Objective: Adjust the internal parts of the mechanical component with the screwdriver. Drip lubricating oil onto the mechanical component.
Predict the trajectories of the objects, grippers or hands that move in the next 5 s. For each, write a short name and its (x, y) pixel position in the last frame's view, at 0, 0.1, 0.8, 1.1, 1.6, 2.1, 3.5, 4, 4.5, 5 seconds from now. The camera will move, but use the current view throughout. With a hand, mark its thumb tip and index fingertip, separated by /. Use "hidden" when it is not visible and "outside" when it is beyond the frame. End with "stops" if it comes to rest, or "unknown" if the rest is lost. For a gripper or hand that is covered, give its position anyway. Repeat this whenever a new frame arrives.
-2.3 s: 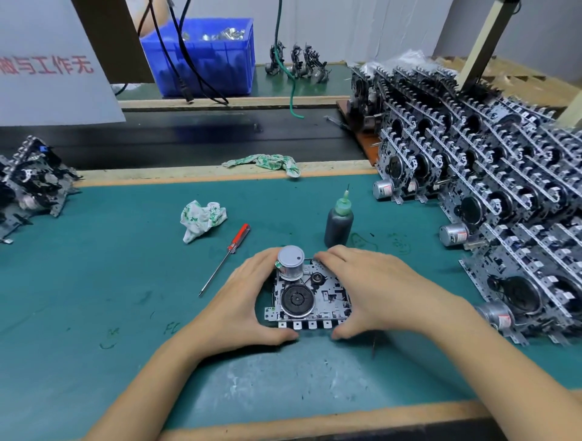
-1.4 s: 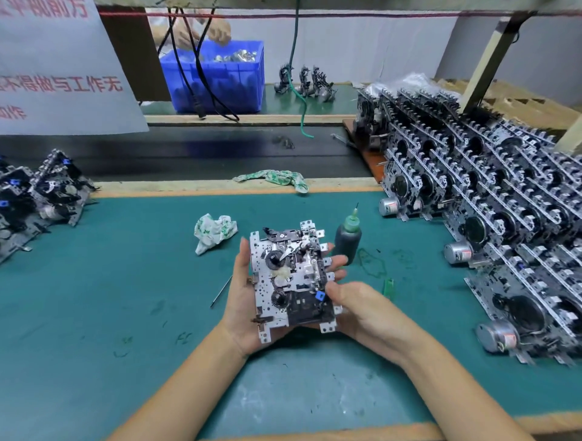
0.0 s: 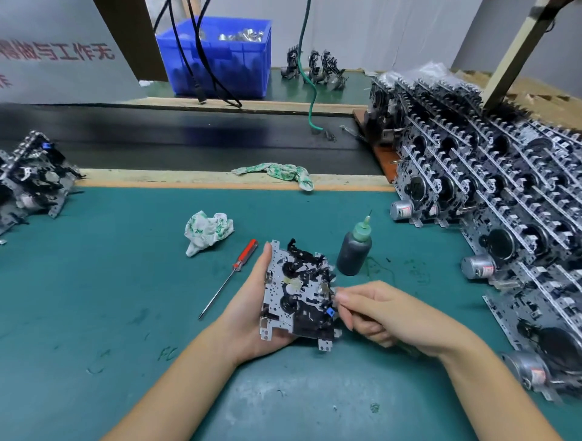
metal cassette mechanism with motor: (299, 296) (299, 295) (299, 296) (299, 296) (298, 296) (298, 298) (303, 281) (289, 273) (292, 285) (295, 293)
green-handled screwdriver: (382, 329) (381, 328) (380, 334) (377, 333) (381, 339) (386, 339) (395, 333) (377, 304) (359, 303) (359, 303)
oil bottle with green nozzle: (355, 250) (355, 250) (355, 250) (355, 250) (355, 250) (355, 250) (355, 250) (355, 250) (355, 250) (395, 235)
left hand: (280, 243)/(330, 271) (280, 243)/(330, 270) (279, 241)/(333, 272) (281, 240)/(334, 272) (282, 243)/(331, 275) (279, 243)/(325, 274) (251, 233)/(332, 261) (235, 228)/(311, 250) (267, 240)/(324, 259) (277, 248)/(330, 272)
right hand: (331, 291)/(349, 325) (331, 291)/(353, 330) (327, 295)/(356, 330) (327, 297)/(360, 337) (326, 301)/(355, 341) (322, 300)/(368, 340) (349, 264)/(376, 304) (346, 263)/(353, 314) (339, 259)/(374, 235) (405, 222)/(395, 228)

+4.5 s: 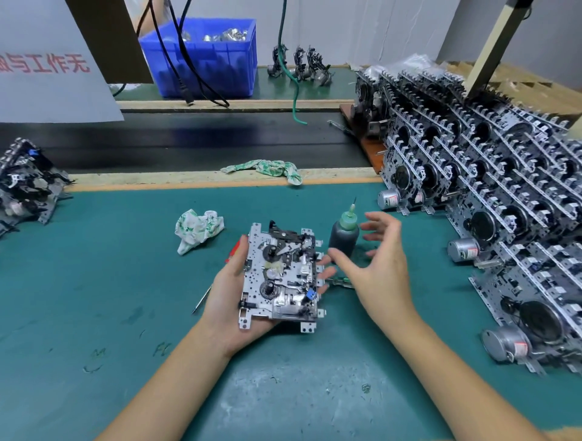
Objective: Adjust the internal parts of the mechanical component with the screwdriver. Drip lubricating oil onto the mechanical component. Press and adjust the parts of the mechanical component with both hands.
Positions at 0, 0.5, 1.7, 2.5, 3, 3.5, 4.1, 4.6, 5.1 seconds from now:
metal cassette mechanism with motor: (283, 276) (286, 284) (287, 284) (286, 281) (276, 264) (273, 288) (301, 301) (304, 302) (307, 301)
oil bottle with green nozzle: (344, 236) (380, 222) (376, 241) (362, 222) (358, 240) stops
left hand: (256, 233)/(312, 249) (266, 241)/(319, 262) (266, 241)/(318, 259) (254, 235)/(315, 260) (226, 227)/(301, 244) (251, 226)/(311, 255) (268, 246)/(290, 279) (305, 348)/(247, 352) (305, 339)/(248, 347)
right hand: (328, 249)/(360, 223) (389, 208)/(380, 215) (373, 217)/(372, 237) (349, 230)/(367, 215) (343, 247)/(362, 229) (326, 281)/(329, 241) (319, 333)/(357, 314) (332, 340)/(364, 325) (329, 348)/(365, 335)

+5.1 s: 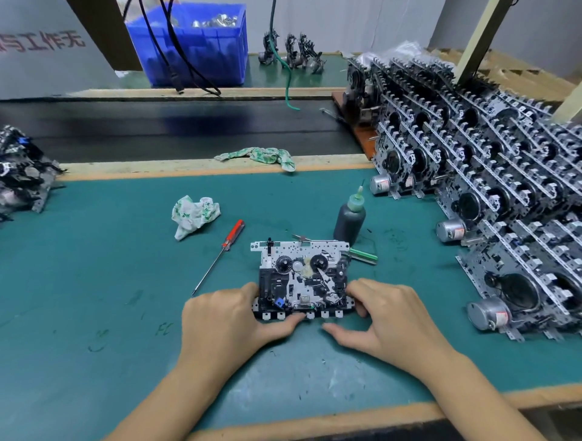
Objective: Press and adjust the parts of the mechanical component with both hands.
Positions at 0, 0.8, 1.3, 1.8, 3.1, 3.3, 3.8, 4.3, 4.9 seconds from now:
left hand: (301, 314)/(247, 324) (287, 326)/(240, 327) (291, 333)/(238, 324) (296, 318)/(241, 328) (307, 346)/(249, 330) (302, 347)/(249, 335) (285, 330)/(243, 328) (287, 323)/(244, 329) (302, 333)/(245, 328)

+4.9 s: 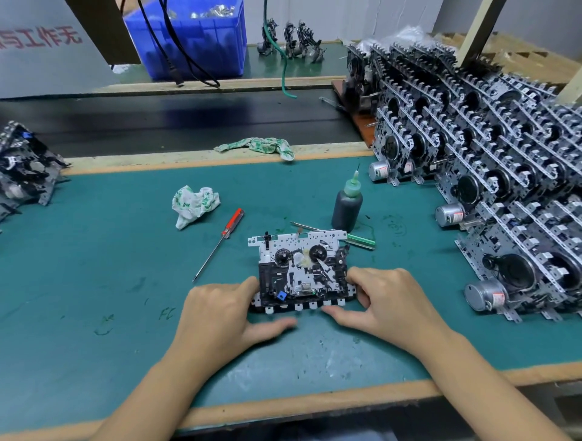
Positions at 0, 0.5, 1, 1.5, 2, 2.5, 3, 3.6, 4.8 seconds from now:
metal cassette mechanism with motor: (302, 271) (299, 271) (301, 275) (295, 285) (302, 281) (312, 282) (317, 280) stops
left hand: (299, 314)/(244, 311) (299, 315)/(241, 313) (298, 325)/(253, 317) (244, 280)/(236, 310) (268, 244)/(264, 239) (324, 252)/(327, 248) (324, 253)/(323, 249) (324, 251)/(328, 249) (323, 248)/(327, 247)
right hand: (323, 307)/(363, 300) (314, 308)/(357, 299) (324, 312)/(357, 300) (342, 266)/(361, 302) (325, 291)/(340, 260) (314, 290)/(320, 263) (308, 289)/(320, 269) (305, 290)/(318, 270) (315, 288)/(316, 252)

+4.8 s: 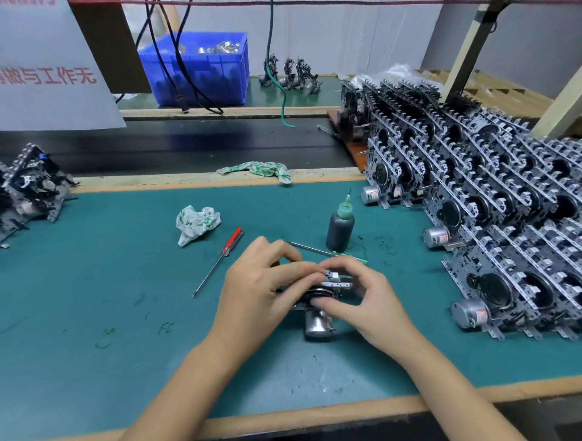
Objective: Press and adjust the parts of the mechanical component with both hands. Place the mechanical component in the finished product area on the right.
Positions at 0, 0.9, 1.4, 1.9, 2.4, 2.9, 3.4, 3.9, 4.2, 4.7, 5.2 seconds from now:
metal cassette mechanism with motor: (314, 293) (316, 292) (316, 293) (316, 292) (318, 291) (317, 291) (315, 293) (308, 293) (303, 294) (329, 116) (360, 183)
left hand: (317, 265)/(321, 265) (323, 263)/(324, 266) (324, 263)/(324, 267) (324, 264)/(326, 267) (326, 264)/(327, 267) (326, 264)/(327, 267) (327, 265)/(329, 268) (307, 272)/(307, 265) (290, 273)/(288, 269) (319, 63)/(330, 58) (345, 180)/(351, 142)
right hand: (309, 304)/(311, 269) (321, 306)/(323, 278) (327, 307)/(328, 281) (313, 302)/(317, 271) (316, 303)/(314, 272) (314, 308)/(312, 278) (333, 312)/(331, 293) (303, 275)/(325, 270) (282, 279)/(317, 270) (318, 71)/(356, 87) (353, 144)/(358, 151)

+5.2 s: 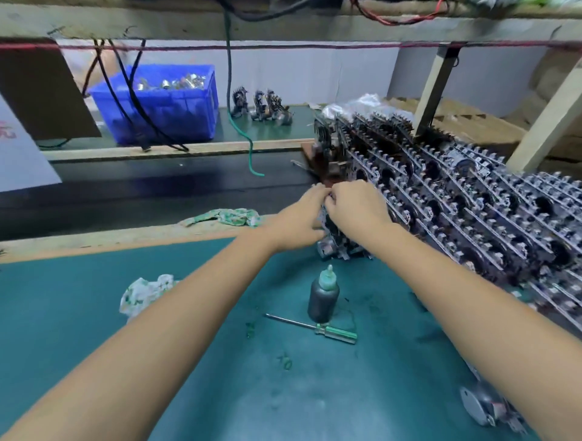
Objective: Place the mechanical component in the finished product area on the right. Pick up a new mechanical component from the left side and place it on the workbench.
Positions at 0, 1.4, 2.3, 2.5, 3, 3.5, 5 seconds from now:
metal cassette mechanism with motor: hidden outside (59, 325) (196, 396) (251, 412) (262, 419) (215, 419)
left hand: (324, 231)/(328, 187) outside (88, 339)/(124, 302) (202, 435)/(221, 397) outside/(234, 315) outside/(250, 343) (155, 339)/(264, 316)
right hand: (330, 191)/(336, 197) outside (159, 312)/(154, 298) (242, 383)/(250, 390) (282, 403)/(286, 383) (306, 364)/(300, 354) outside/(205, 405)

